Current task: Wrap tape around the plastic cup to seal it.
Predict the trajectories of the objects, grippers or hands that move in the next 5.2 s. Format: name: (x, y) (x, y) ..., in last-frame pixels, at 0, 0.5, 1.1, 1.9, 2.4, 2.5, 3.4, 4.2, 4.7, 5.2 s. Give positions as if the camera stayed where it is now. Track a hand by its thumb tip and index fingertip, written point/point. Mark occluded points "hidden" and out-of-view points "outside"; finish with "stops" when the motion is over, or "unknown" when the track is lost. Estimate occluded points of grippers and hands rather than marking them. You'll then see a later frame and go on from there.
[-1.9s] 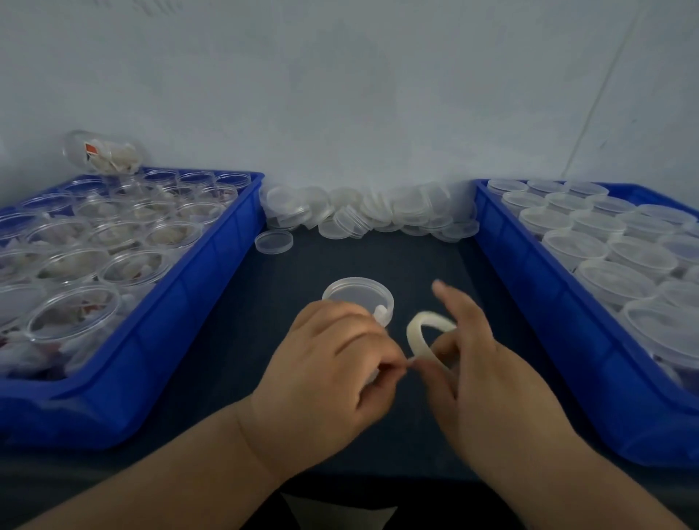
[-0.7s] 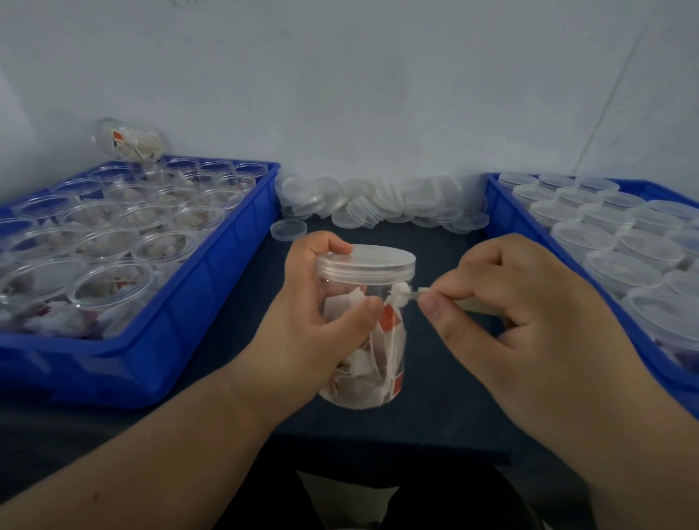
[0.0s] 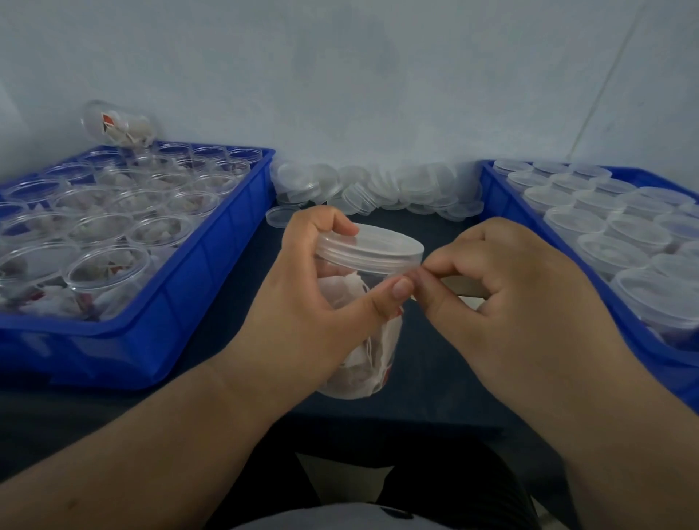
clear lidded plastic cup of tea bags: (364, 315) (364, 321) (366, 333) (364, 323) (368, 324) (372, 326) (389, 331) (364, 337) (377, 334) (384, 343)
roll of clear tape: (465, 293) (467, 278) (480, 271) (511, 259) (501, 253) (493, 253) (487, 265) (492, 277) (489, 264) (489, 275)
left hand: (433, 282)/(370, 217) (406, 272)/(361, 228) (378, 264)/(362, 249) (374, 255)/(352, 237) (363, 255)/(351, 238) (373, 259)/(352, 241) (399, 285)/(360, 234) (377, 261)/(356, 252) (387, 278)/(348, 228) (387, 280)/(378, 247)
right hand: (412, 276)/(408, 287) (424, 273)/(413, 237) (448, 264)/(449, 229) (481, 237)/(484, 192) (465, 238)/(478, 197) (461, 240)/(471, 199) (449, 247)/(450, 196) (466, 270)/(460, 200) (450, 252)/(454, 185) (455, 264)/(445, 200)

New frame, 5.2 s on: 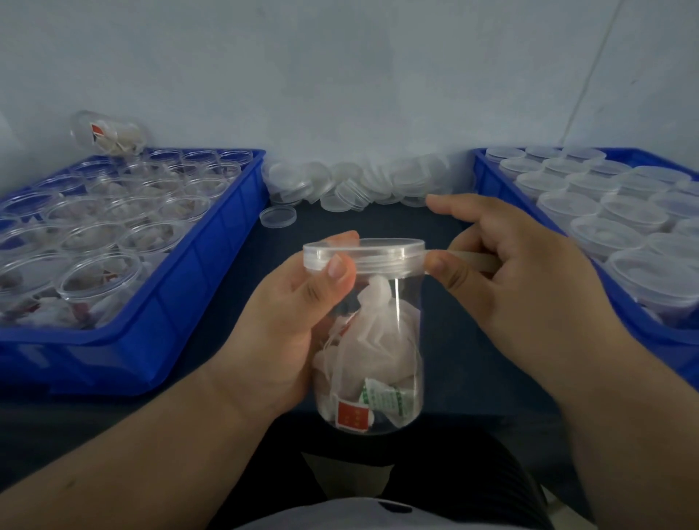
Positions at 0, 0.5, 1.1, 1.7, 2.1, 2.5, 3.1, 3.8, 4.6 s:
clear lidded plastic cup of tea bags: (367, 335) (352, 340) (365, 338) (365, 330) (353, 342) (362, 338) (365, 337) (350, 332) (370, 335)
roll of clear tape: (470, 262) (444, 281) (473, 256) (460, 263) (458, 276) (473, 256) (453, 258) (477, 254) (457, 256)
left hand: (362, 272)/(362, 240) (359, 275)/(345, 247) (356, 274)/(343, 227) (369, 275)/(345, 236) (368, 267)/(322, 232) (357, 250)/(335, 232) (352, 262)/(358, 244) (360, 256)/(340, 246) (364, 277)/(354, 241)
right hand: (434, 252)/(425, 189) (438, 265)/(426, 191) (432, 246)/(433, 175) (413, 254)/(425, 195) (434, 266)/(412, 197) (434, 253)/(430, 184) (417, 244)/(408, 180) (442, 247)/(439, 170) (414, 246)/(419, 184)

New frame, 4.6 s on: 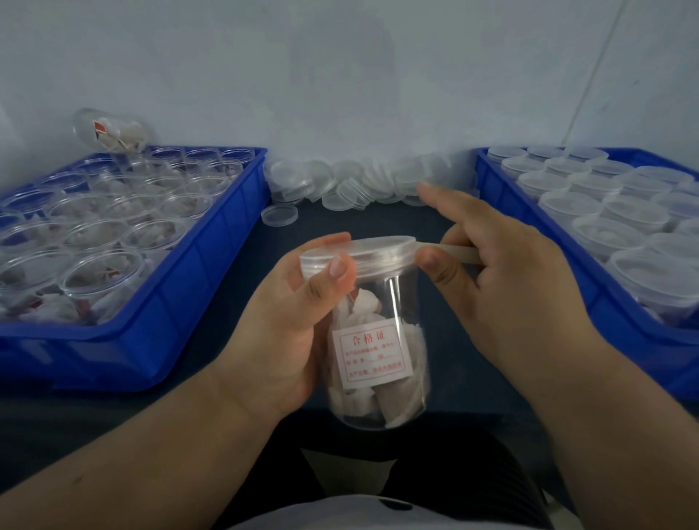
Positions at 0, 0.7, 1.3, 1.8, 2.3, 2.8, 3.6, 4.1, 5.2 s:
clear lidded plastic cup of tea bags: (371, 332) (354, 335) (368, 332) (365, 323) (365, 341) (361, 343) (356, 351) (345, 333) (394, 323)
roll of clear tape: (459, 255) (466, 264) (467, 255) (441, 268) (469, 265) (458, 273) (455, 283) (437, 292) hidden
left hand: (366, 274)/(356, 240) (362, 260)/(340, 244) (358, 274)/(352, 233) (391, 289)/(329, 210) (367, 260)/(345, 231) (369, 281)/(364, 250) (377, 284)/(346, 234) (390, 302)/(334, 216) (464, 337)/(415, 239)
right hand: (416, 244)/(421, 182) (448, 252)/(434, 175) (428, 246)/(412, 175) (400, 271)/(401, 192) (433, 265)/(418, 191) (419, 270)/(410, 196) (427, 281)/(410, 215) (391, 284)/(395, 245) (474, 236)/(467, 238)

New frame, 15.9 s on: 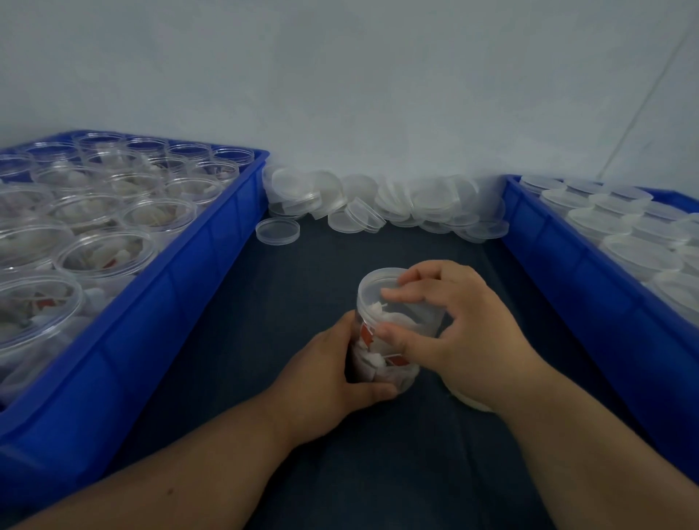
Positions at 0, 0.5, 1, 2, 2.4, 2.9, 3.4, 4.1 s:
roll of clear tape: (472, 398) (472, 398) (472, 398) (472, 398) (472, 398) (472, 398) (595, 340) (574, 415)
clear plastic cup of tea bags: (391, 339) (392, 340) (391, 338) (390, 353) (390, 365) (401, 360) (465, 400) (465, 400)
translucent round plastic lid: (400, 297) (401, 300) (399, 299) (398, 313) (399, 331) (402, 324) (438, 337) (438, 337)
left hand: (398, 391)/(390, 318) (397, 392)/(388, 319) (397, 393)/(389, 316) (401, 421)/(386, 319) (400, 417)/(404, 340) (417, 440)/(395, 332) (415, 360)/(417, 285) (497, 435)/(474, 420)
right hand: (378, 338)/(376, 296) (375, 349)/(377, 294) (402, 342)/(418, 236) (369, 358)/(368, 273) (360, 374)/(351, 310) (468, 322)/(467, 297) (556, 361)/(565, 372) (505, 463)/(491, 405)

